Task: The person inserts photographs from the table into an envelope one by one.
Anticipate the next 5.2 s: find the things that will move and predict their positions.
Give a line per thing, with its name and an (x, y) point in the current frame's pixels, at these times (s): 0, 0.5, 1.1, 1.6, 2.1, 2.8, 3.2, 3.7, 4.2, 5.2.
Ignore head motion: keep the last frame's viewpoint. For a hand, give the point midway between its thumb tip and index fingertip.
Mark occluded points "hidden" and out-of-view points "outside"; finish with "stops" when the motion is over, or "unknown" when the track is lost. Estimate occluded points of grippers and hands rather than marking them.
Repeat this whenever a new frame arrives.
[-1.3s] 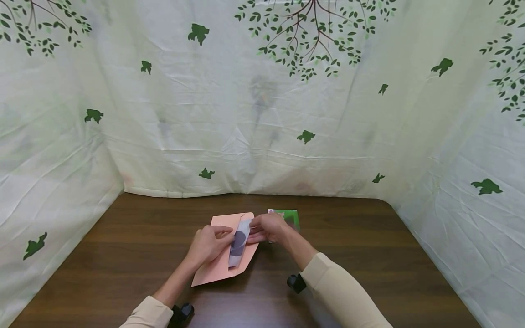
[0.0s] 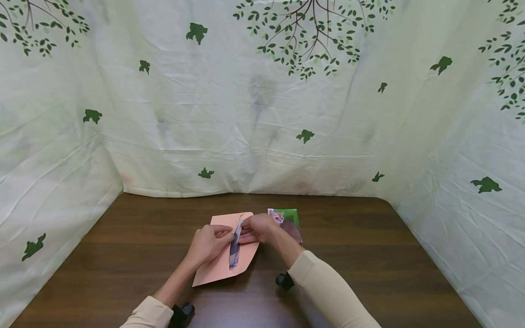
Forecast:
right hand: (232, 226) (232, 226) (237, 222) (261, 212) (286, 213) (301, 220) (297, 222) (295, 223) (293, 223) (284, 220)

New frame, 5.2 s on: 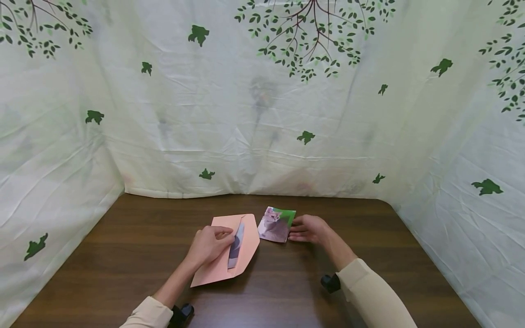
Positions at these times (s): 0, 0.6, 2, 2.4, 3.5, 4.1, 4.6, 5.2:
cat photograph with green background: (276, 225) (275, 224) (282, 220) (285, 217) (271, 221) (257, 229) (251, 238) (247, 242)
right hand: (285, 222) (280, 221) (288, 217) (292, 213) (278, 216) (265, 222) (260, 231) (253, 234)

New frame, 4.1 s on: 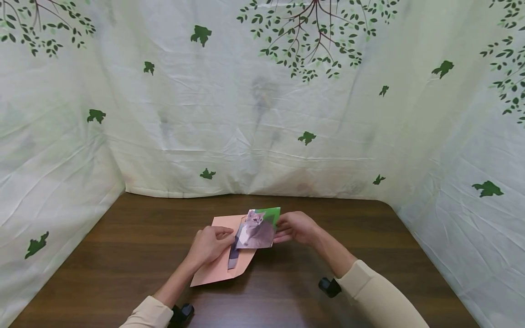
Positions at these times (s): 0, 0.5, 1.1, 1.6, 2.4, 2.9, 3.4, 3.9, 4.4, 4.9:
cat photograph with green background: (258, 229) (253, 238) (248, 242) (243, 242) (239, 242) stops
right hand: (265, 223) (260, 231) (253, 234) (247, 234) (237, 237) (238, 239) (239, 240) (232, 241) stops

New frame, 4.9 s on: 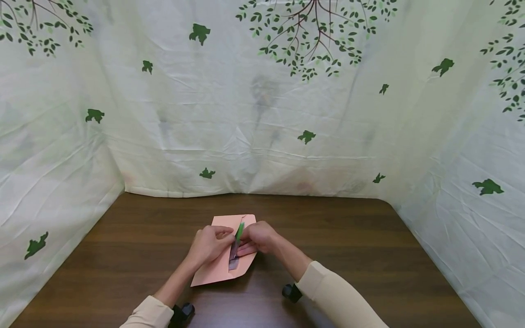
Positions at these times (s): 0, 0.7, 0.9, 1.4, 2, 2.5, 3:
pink envelope: (225, 250) (225, 251) (225, 251) (225, 251) (224, 249) (226, 248) (236, 244)
right hand: (229, 239) (228, 240) (228, 239) (229, 240) (239, 234) (258, 230) (274, 230)

